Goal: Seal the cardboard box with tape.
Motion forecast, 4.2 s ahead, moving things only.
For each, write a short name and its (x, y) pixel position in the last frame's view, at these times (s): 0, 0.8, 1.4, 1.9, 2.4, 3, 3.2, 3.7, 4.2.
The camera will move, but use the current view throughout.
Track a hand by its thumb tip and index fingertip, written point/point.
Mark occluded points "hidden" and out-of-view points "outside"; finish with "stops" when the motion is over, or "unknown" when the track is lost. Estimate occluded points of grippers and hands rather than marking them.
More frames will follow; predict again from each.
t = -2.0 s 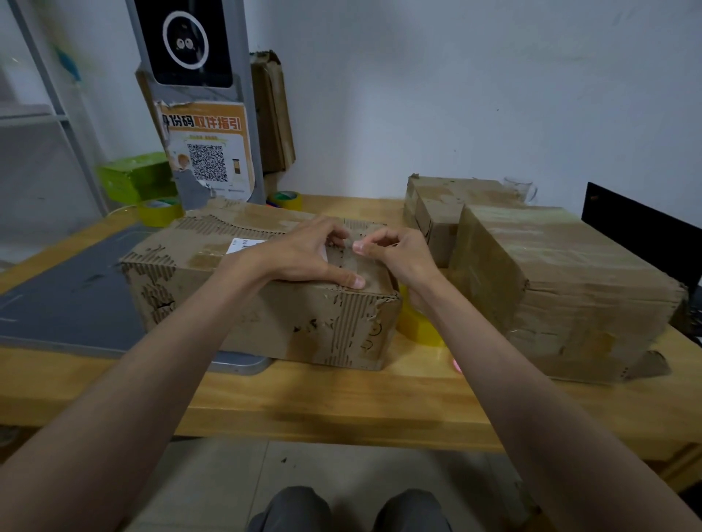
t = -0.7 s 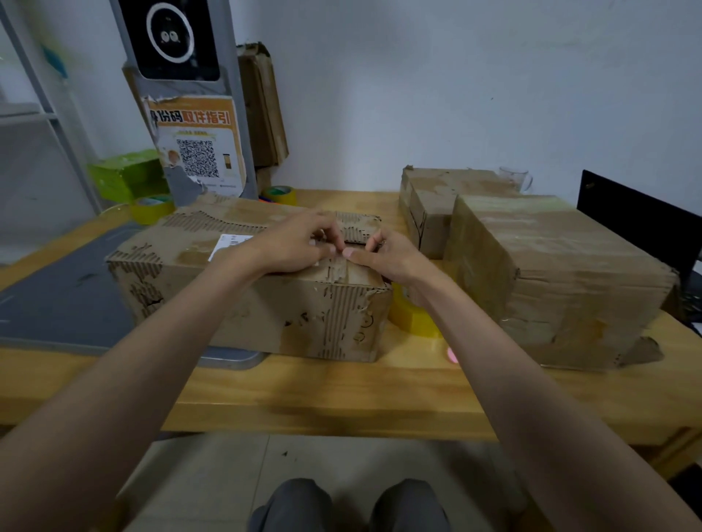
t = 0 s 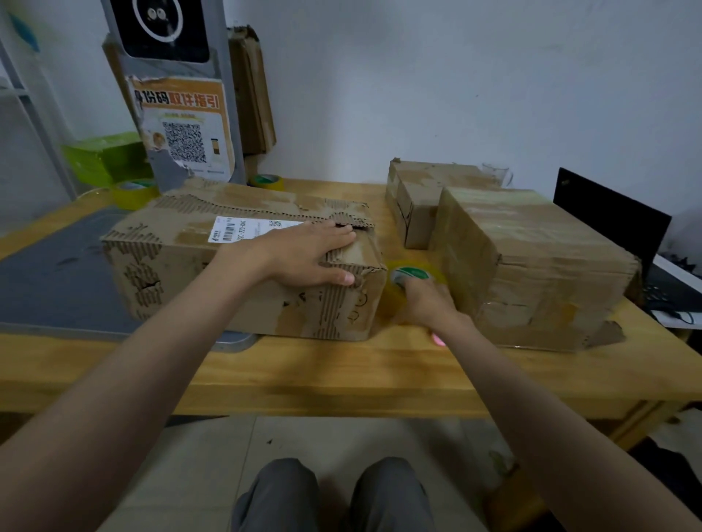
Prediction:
yellow tape roll: (412, 284) (420, 248) (426, 264) (430, 280) (426, 302) (420, 297) (411, 298) (423, 304) (417, 314)
left hand: (352, 275)/(356, 228) (388, 190)/(388, 184) (404, 210)/(402, 212) (387, 223)/(388, 205) (384, 254)/(378, 224) (393, 213)/(417, 207) (390, 212)/(414, 212) (402, 225)/(422, 214) (413, 282)/(431, 214)
right hand: (392, 318)/(396, 291) (407, 283)/(418, 266) (413, 302)/(422, 278) (419, 286)/(413, 275) (418, 305)/(417, 295) (402, 280)/(402, 280) (397, 283)/(400, 284) (408, 291)/(409, 289) (409, 294)/(405, 294)

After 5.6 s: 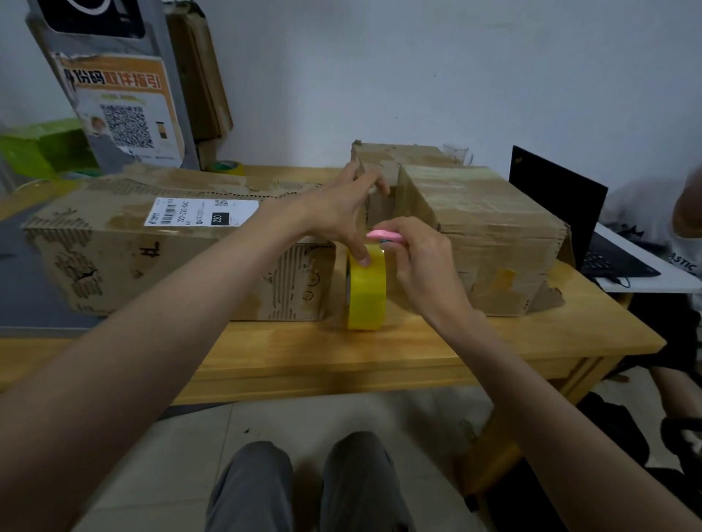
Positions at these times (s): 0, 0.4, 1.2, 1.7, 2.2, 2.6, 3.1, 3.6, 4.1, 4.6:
small pink cutter: (384, 236) (382, 236) (377, 237) (376, 233) (407, 259) hidden hidden hidden hidden hidden
strip of clear tape: hidden hidden hidden hidden (376, 210) (366, 211) (358, 217) (354, 217) hidden hidden
left hand: (368, 264)/(385, 191) (368, 260)/(390, 187) (366, 257)/(394, 194) (364, 253)/(390, 193) (367, 259)/(389, 192) (367, 263)/(386, 192) (352, 201)/(356, 180) (345, 192)/(337, 176) (306, 152)/(324, 137) (376, 254)/(377, 240)
right hand: (387, 242)/(378, 230) (380, 242)/(377, 234) (374, 242)/(374, 238) (374, 238)/(372, 232) (405, 259)/(407, 244) (399, 302)/(386, 288) (375, 252)/(389, 234) (377, 260)/(390, 242) (378, 266)/(386, 244) (374, 258)/(392, 251)

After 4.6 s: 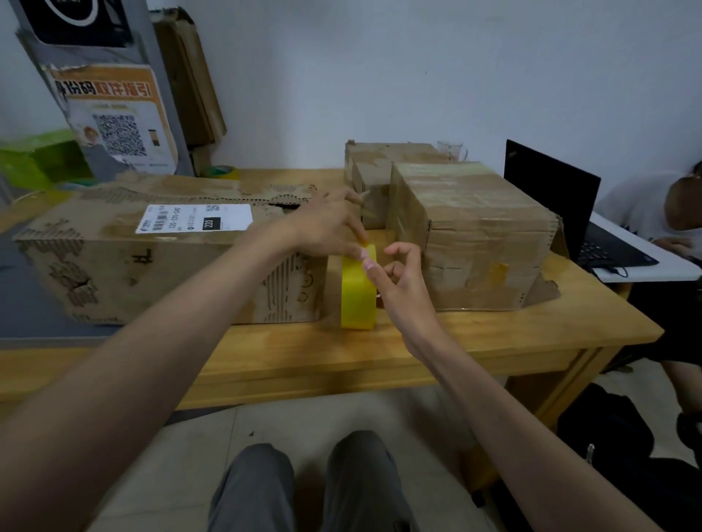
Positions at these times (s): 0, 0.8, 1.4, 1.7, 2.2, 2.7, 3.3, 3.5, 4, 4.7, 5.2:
right hand: (366, 258)/(384, 250) (347, 271)/(374, 254) (351, 268)/(375, 253) (348, 267)/(373, 252) (350, 267)/(374, 253) (352, 268)/(374, 254) (350, 268)/(374, 254) (350, 263)/(374, 252) (352, 267)/(375, 253) (353, 265)/(376, 251) (349, 268)/(373, 240)

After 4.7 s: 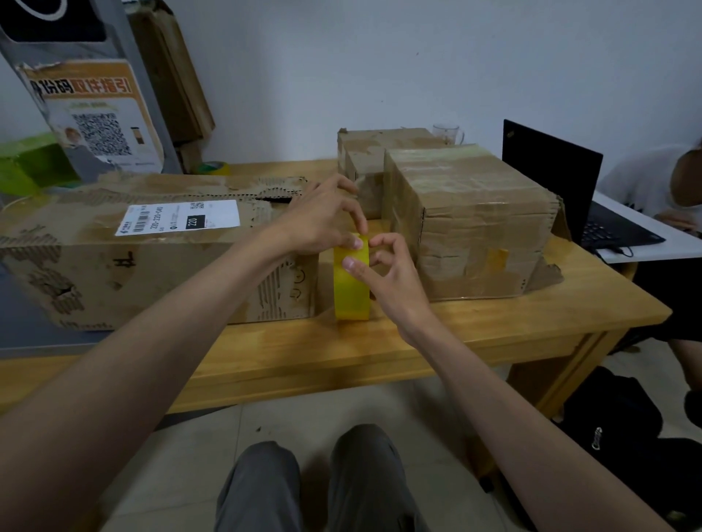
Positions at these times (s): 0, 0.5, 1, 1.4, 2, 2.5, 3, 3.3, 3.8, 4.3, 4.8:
left hand: (364, 244)/(368, 230) (363, 245)/(361, 236) (359, 264)/(349, 236) (355, 258)/(345, 236) (356, 260)/(344, 239) (358, 263)/(344, 242) (353, 259)/(345, 237) (355, 259)/(345, 237) (357, 258)/(349, 234) (361, 259)/(353, 243) (354, 256)/(339, 232)
right hand: (346, 258)/(369, 243) (341, 261)/(365, 231) (319, 288)/(353, 237) (326, 278)/(355, 236) (328, 277)/(355, 235) (329, 278)/(347, 240) (327, 274)/(344, 242) (326, 275)/(344, 241) (331, 273)/(354, 241) (322, 287)/(370, 243) (317, 280)/(371, 241)

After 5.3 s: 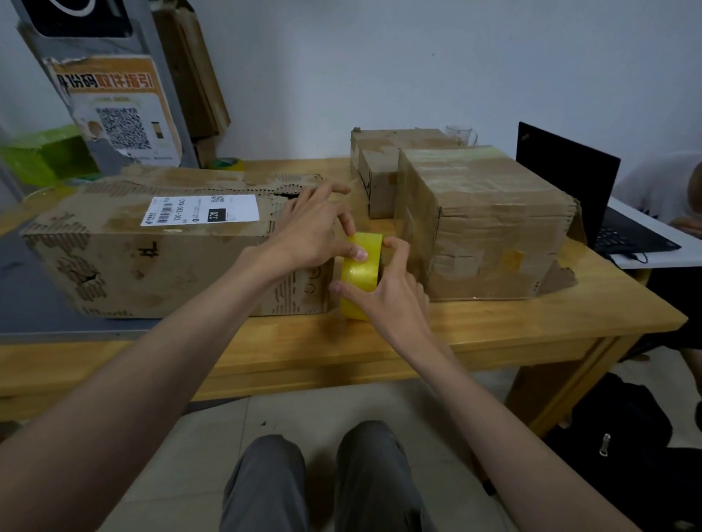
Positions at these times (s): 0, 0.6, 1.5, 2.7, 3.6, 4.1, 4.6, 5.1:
yellow tape roll: (360, 275) (360, 274) (360, 274) (357, 273) (360, 271) (360, 265) (369, 257) (371, 263)
strip of clear tape: hidden hidden hidden hidden hidden hidden (371, 143) (354, 167)
left hand: (368, 254)/(355, 239) (368, 251)/(355, 231) (367, 252)/(358, 238) (357, 239)/(352, 216) (359, 228)/(353, 224) (360, 222)/(359, 225) (368, 206)/(366, 210) (368, 201)/(355, 194)
right hand: (331, 279)/(385, 241) (332, 273)/(386, 239) (329, 276)/(387, 241) (323, 280)/(383, 239) (326, 278)/(383, 242) (336, 268)/(383, 232) (351, 240)/(383, 220) (364, 259)/(380, 258)

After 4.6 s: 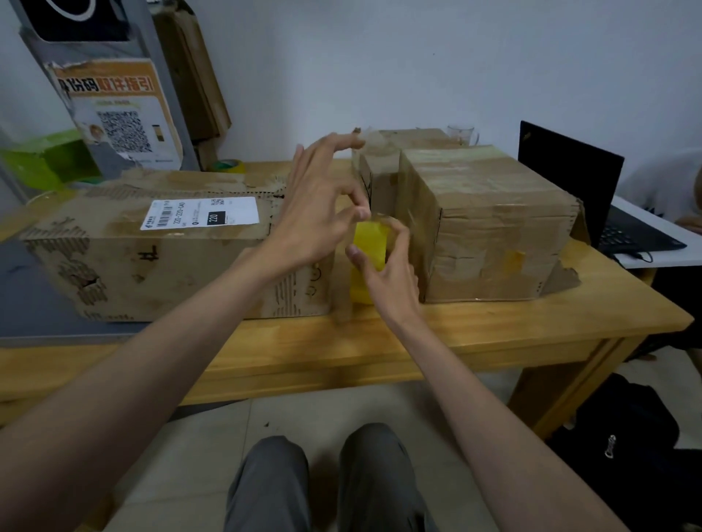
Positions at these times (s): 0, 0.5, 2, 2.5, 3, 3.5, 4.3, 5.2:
yellow tape roll: (370, 259) (372, 265) (340, 289) stops
strip of clear tape: (371, 145) (354, 169) (304, 160) (211, 138) (133, 150) (74, 212) (78, 296) (85, 285)
left hand: (369, 208)/(366, 212) (368, 202)/(356, 196) (269, 151)/(251, 120) (194, 144)/(178, 124) (82, 154)/(83, 156) (83, 223)/(85, 228) (91, 314)/(83, 321) (94, 304)/(72, 308)
right hand: (352, 242)/(384, 221) (365, 260)/(381, 260) (358, 183)/(353, 185) (252, 156)/(258, 154) (178, 119)/(166, 110) (100, 191)/(77, 184) (73, 274)/(76, 267) (95, 269)/(86, 260)

